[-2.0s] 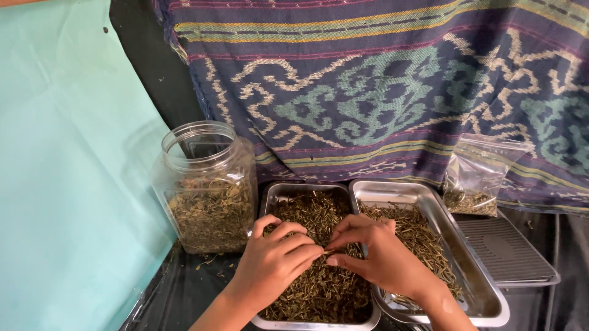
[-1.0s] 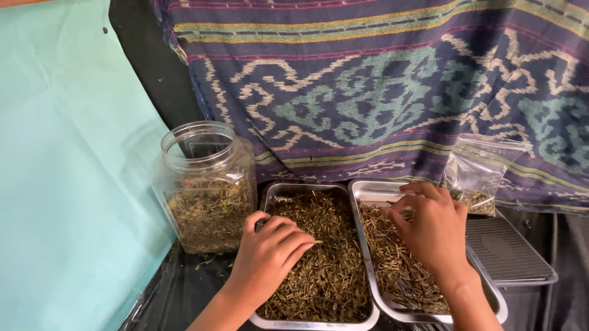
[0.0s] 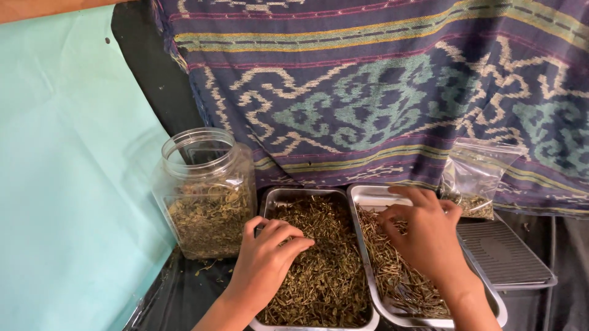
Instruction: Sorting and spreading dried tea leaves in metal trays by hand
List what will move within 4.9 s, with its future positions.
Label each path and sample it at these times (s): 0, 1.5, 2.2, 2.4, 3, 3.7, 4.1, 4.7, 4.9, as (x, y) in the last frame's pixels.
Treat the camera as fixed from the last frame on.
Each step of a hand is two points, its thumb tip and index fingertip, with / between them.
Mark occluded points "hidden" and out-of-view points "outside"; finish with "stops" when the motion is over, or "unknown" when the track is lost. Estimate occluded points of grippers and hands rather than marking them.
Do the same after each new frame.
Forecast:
left hand: (300, 251)/(311, 243) (298, 243)/(298, 240) (312, 256)/(317, 242) (318, 263)/(324, 246) (293, 225)/(297, 218) (204, 147)/(202, 150) (276, 247)/(290, 232) (307, 244)/(308, 238) (310, 235)/(307, 226)
right hand: (383, 225)/(381, 225) (324, 263)/(325, 252) (315, 259)/(315, 255) (321, 257)/(319, 257) (335, 241)/(334, 235) (334, 241)/(334, 242) stops

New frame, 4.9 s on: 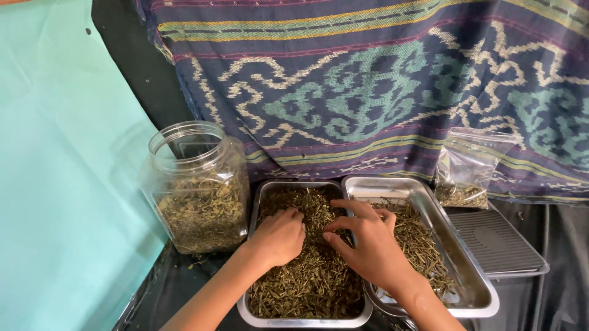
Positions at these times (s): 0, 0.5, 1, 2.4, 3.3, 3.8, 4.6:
left hand: (303, 227)/(301, 218) (309, 293)/(306, 229) (300, 256)/(302, 226) (288, 238)/(287, 235) (293, 239)/(292, 234) (310, 202)/(307, 195) (313, 225)/(313, 217)
right hand: (325, 236)/(324, 235) (326, 237)/(323, 235) (320, 238)/(317, 228) (312, 258)/(311, 252) (312, 245)/(312, 242) (322, 212)/(318, 210) (317, 222)/(315, 218)

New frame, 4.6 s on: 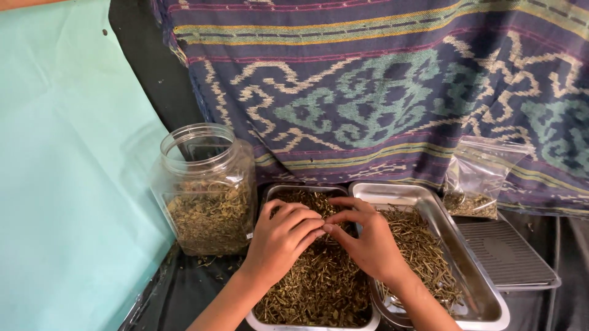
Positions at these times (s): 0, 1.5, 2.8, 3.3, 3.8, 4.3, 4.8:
thin tea stem: hidden hidden (311, 238) (373, 204) hidden hidden hidden
thin tea stem: hidden hidden hidden hidden hidden (313, 239) (385, 205)
left hand: (322, 231)/(322, 223) (296, 229)/(301, 220) (309, 239)/(307, 233) (301, 238)/(301, 230) (307, 252)/(301, 249) (308, 241)/(307, 237) (305, 238)/(302, 232)
right hand: (326, 228)/(324, 224) (306, 257)/(303, 249) (312, 243)/(310, 237) (376, 210)/(376, 205) (379, 212)/(403, 223) (321, 246)/(318, 229) (391, 209)/(391, 210)

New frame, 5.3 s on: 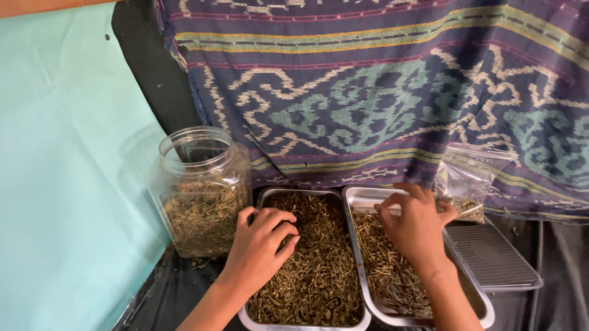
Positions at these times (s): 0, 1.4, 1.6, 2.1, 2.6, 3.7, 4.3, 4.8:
small dried tea leaf: hidden hidden hidden hidden (296, 245) (214, 145) hidden hidden
left hand: (296, 238)/(294, 234) (296, 237)/(293, 234) (296, 238)/(293, 233) (296, 251)/(277, 249) (295, 248)/(290, 247) (205, 147)/(207, 150) (306, 236)/(305, 229) (298, 259)/(295, 256)
right hand: (378, 208)/(381, 210) (313, 259)/(311, 249) (313, 254)/(315, 253) (320, 243)/(319, 240) (313, 246)/(310, 244) (319, 231)/(320, 233) (311, 237)/(309, 233) (370, 213)/(373, 211)

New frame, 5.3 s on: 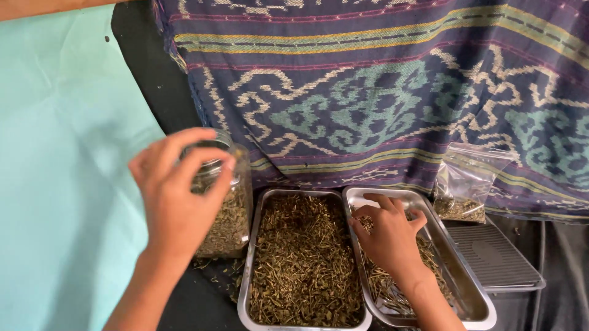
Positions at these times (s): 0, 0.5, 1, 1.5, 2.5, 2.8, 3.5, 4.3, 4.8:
left hand: (228, 160)/(224, 162) (277, 212)/(280, 200) (291, 242)/(293, 237) (308, 229)/(311, 224) (289, 223)/(289, 220) (302, 237)/(303, 231) (306, 240)/(307, 233) (290, 228)/(290, 226) (302, 238)/(303, 233)
right hand: (352, 223)/(353, 215) (325, 291)/(329, 238) (312, 260)/(311, 240) (319, 269)/(311, 236) (305, 291)/(303, 287) (311, 263)/(309, 258) (328, 238)/(324, 236) (308, 299)/(304, 295) (320, 246)/(322, 243)

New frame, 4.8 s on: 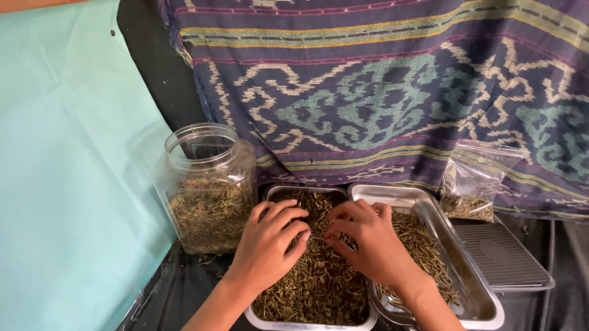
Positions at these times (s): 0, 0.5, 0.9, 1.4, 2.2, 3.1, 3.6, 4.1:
left hand: (308, 234)/(308, 230) (301, 232)/(303, 230) (301, 232)/(302, 231) (302, 236)/(305, 232) (298, 234)/(297, 229) (301, 239)/(302, 231) (307, 241)/(308, 238) (295, 236)/(293, 237)
right hand: (326, 243)/(327, 240) (370, 219)/(370, 216) (327, 248)/(328, 242) (334, 239)/(330, 231) (299, 275)/(306, 266) (317, 252)/(319, 254) (316, 250)/(318, 242) (366, 226)/(363, 227)

